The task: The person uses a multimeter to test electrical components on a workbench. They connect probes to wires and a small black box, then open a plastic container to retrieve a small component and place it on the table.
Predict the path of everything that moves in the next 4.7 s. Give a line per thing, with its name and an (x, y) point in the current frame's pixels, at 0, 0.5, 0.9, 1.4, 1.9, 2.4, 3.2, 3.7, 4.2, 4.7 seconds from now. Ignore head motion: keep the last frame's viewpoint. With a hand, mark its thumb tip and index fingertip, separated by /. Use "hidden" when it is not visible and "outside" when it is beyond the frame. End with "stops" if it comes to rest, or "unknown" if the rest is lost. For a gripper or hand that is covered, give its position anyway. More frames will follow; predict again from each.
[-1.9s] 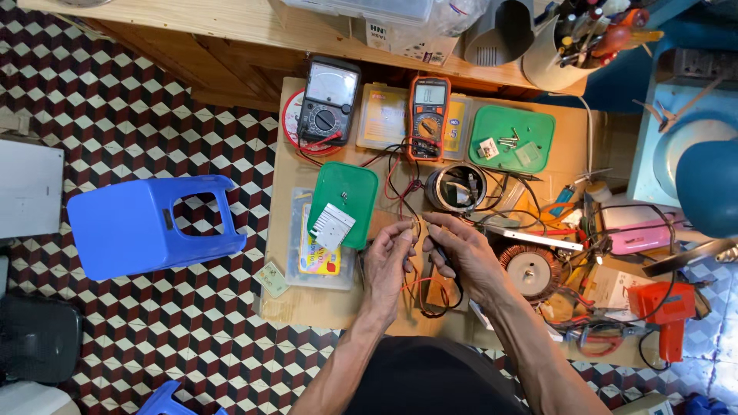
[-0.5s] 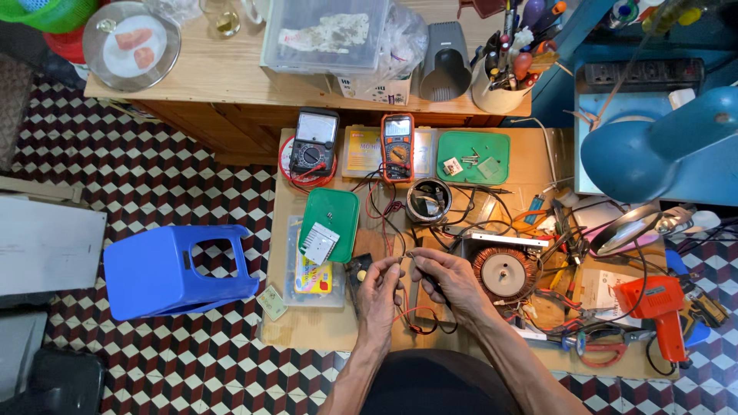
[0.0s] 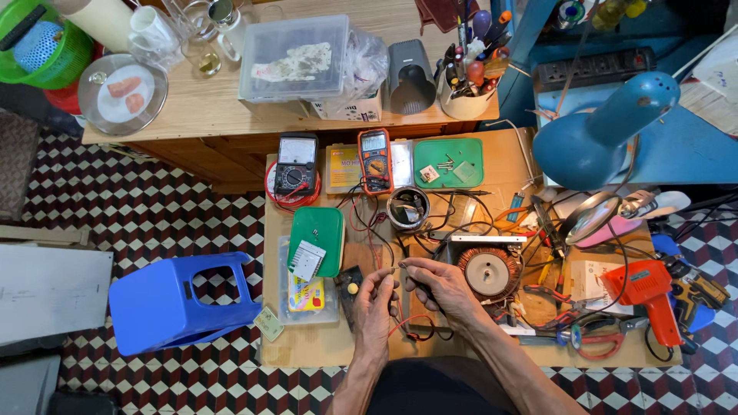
black multimeter probe: (423, 289) (433, 291) (433, 292) (434, 291) (437, 290) (438, 289) (479, 316) (475, 342) (481, 349) (477, 348)
red multimeter probe: (391, 295) (400, 297) (401, 297) (402, 297) (405, 296) (407, 295) (402, 320) (408, 325) (410, 329) (400, 316)
small wire-lead component: (397, 266) (407, 267) (408, 268) (409, 268) (413, 266) (415, 265) (403, 292) (406, 287) (418, 274) hidden
left hand: (389, 279)/(390, 272) (399, 279)/(401, 272) (400, 280)/(402, 273) (400, 279)/(404, 274) (404, 276)/(407, 272) (406, 276)/(410, 272) (397, 300)/(400, 294) (405, 292)/(406, 289) (414, 276)/(417, 275) (393, 279)/(398, 281)
right hand: (415, 269)/(404, 265) (426, 270)/(414, 263) (427, 270)/(416, 263) (428, 270)/(415, 264) (431, 267)/(419, 262) (433, 267)/(421, 260) (473, 294)/(464, 287) (469, 318)/(458, 314) (478, 327)/(468, 321) (473, 325)/(462, 324)

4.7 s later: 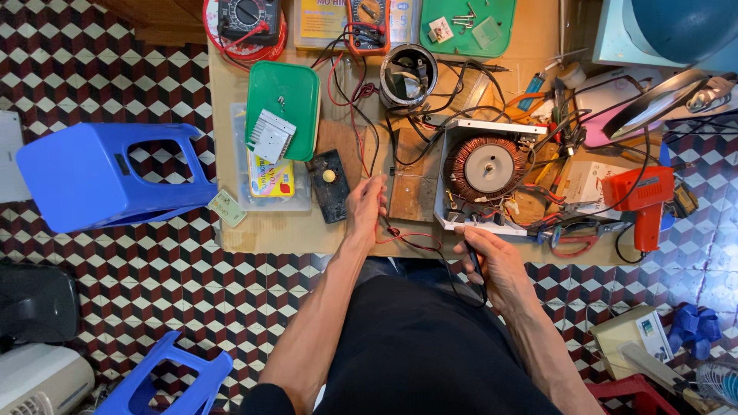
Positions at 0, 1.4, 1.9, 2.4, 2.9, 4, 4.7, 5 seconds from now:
black multimeter probe: (473, 256) (440, 250) (436, 247) stops
red multimeter probe: (384, 219) hidden hidden hidden hidden (320, 218) hidden hidden
left hand: (379, 179)/(384, 181) (345, 223)/(338, 214) (349, 224)/(341, 217) (344, 218)/(340, 219) (345, 212)/(335, 214) (334, 213)/(331, 215) (343, 217)/(333, 213) (343, 218)/(333, 213)
right hand: (472, 232)/(458, 230) (428, 230)/(419, 235) (425, 226)/(416, 231) stops

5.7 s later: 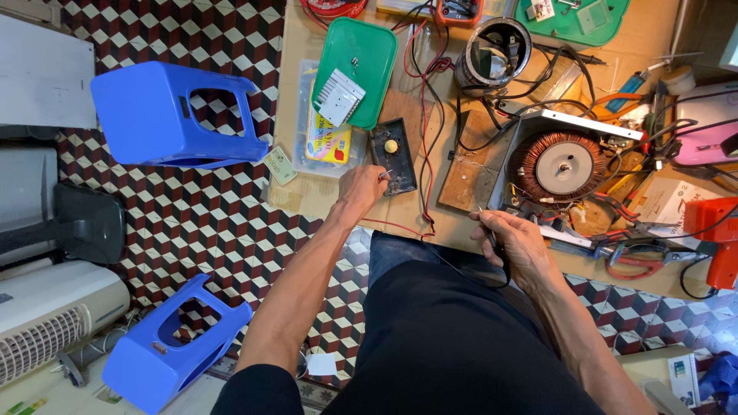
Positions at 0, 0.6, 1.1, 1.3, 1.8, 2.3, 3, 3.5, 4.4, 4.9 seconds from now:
black multimeter probe: (492, 236) (490, 238) (468, 231) (464, 230) (465, 229) (459, 210) (479, 213) (479, 212) (490, 208) (487, 209)
red multimeter probe: hidden (346, 202) (346, 204) (353, 196) (370, 174) (401, 213) (419, 180) (422, 174) (438, 194) (440, 191)
small wire-lead component: hidden (393, 174) (393, 174) (393, 175) (387, 179) (423, 166) (458, 165) (460, 165) (472, 169) (474, 171)
left hand: (385, 181)/(385, 178) (394, 186)/(387, 181) (392, 185)/(386, 183) (394, 186)/(388, 183) (386, 179)/(382, 183) (417, 172)/(422, 173) (450, 165)/(451, 164) (453, 168)/(454, 167) (438, 161)/(449, 151) (469, 182)/(465, 166)
right hand: (487, 213)/(473, 217) (484, 214)/(471, 216) (460, 205)/(449, 212) (454, 203)/(443, 211) (456, 201)/(446, 209) (457, 179)/(440, 172) (475, 179)/(458, 172) (477, 180)/(459, 172) (488, 178)/(474, 169) (485, 179)/(471, 171)

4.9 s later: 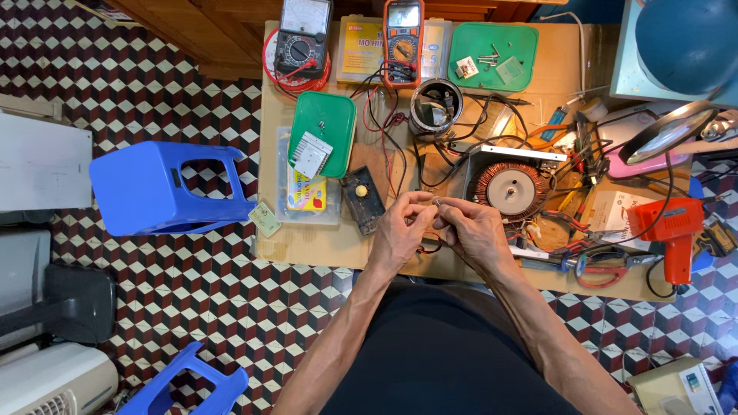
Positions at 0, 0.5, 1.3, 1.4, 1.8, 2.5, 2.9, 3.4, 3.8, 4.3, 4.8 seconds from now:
black multimeter probe: (453, 232) (453, 234) (450, 233) (450, 232) (454, 235) (454, 237) (441, 244) (426, 242) (433, 217) (447, 194) (458, 191)
red multimeter probe: (409, 220) (408, 220) (416, 240) (416, 238) (422, 238) hidden hidden (397, 233) (405, 211) (425, 190) hidden
small wire-lead component: (436, 201) (436, 202) (433, 203) (432, 203) (438, 205) (443, 206) (433, 212) (418, 209) (427, 185) (437, 166) (448, 161)
left hand: (432, 209)/(428, 197) (429, 206)/(430, 200) (426, 205)/(430, 202) (426, 206)/(432, 203) (434, 205)/(436, 203) (437, 207)/(440, 205) (427, 210)/(431, 209) (411, 207)/(416, 207) (418, 183)/(425, 184) (431, 164)/(435, 165) (444, 158)/(445, 161)
right hand: (446, 206)/(435, 201) (444, 207)/(434, 200) (443, 208)/(430, 204) (443, 210)/(429, 205) (447, 210)/(433, 205) (452, 214)/(438, 208) (441, 220)/(431, 214) (425, 219)/(417, 213) (434, 195)/(424, 191) (445, 172)/(433, 172) (457, 166)/(444, 166)

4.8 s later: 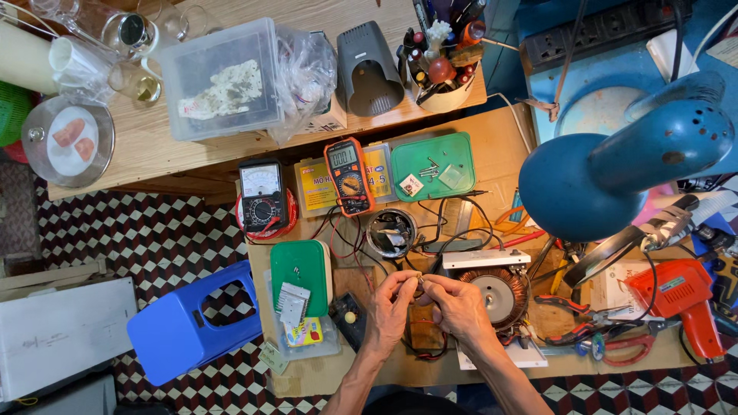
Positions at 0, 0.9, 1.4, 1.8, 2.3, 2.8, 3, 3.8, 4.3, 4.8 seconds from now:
black multimeter probe: (437, 307) (475, 303) (482, 308) (472, 318) (417, 356) (377, 383) (390, 355) (405, 360) stops
red multimeter probe: hidden hidden hidden hidden (386, 347) (357, 382) (375, 366) (379, 378) stops
small wire-lead component: (420, 278) (460, 271) (465, 275) (459, 284) (414, 318) (339, 313) (377, 325) (418, 311) (415, 307) hidden
left hand: (413, 281)/(418, 276) (450, 271)/(456, 268) (455, 274)/(460, 272) (448, 286)/(455, 282) (407, 322)/(409, 317) (340, 318)/(337, 317) (375, 326)/(370, 322) (413, 316)/(415, 306) (407, 306)/(410, 298) (412, 311)/(411, 304)
right hand: (429, 284)/(419, 279) (471, 278)/(459, 275) (474, 283)/(462, 279) (467, 293)/(458, 287) (419, 331)/(410, 320) (372, 390)/(377, 384) (391, 364)/(394, 352) (422, 350)/(432, 324) (427, 338)/(438, 329) (430, 325)/(441, 319)

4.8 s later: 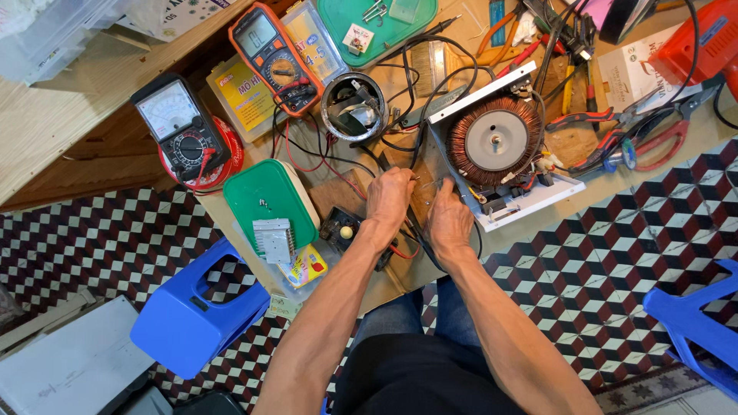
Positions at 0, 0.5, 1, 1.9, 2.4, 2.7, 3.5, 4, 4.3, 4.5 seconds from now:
left hand: (413, 184)/(410, 178) (413, 182)/(412, 181) (428, 217)/(428, 210) (424, 218)/(426, 208) (403, 216)/(402, 206) (413, 198)/(405, 189) (412, 190)/(406, 190) (427, 190)/(423, 178) stops
right hand: (438, 195)/(448, 184) (437, 186)/(444, 180) (435, 198)/(420, 201) (452, 212)/(439, 212) (452, 216)/(439, 214) (448, 225)/(439, 223) (451, 232)/(441, 231) stops

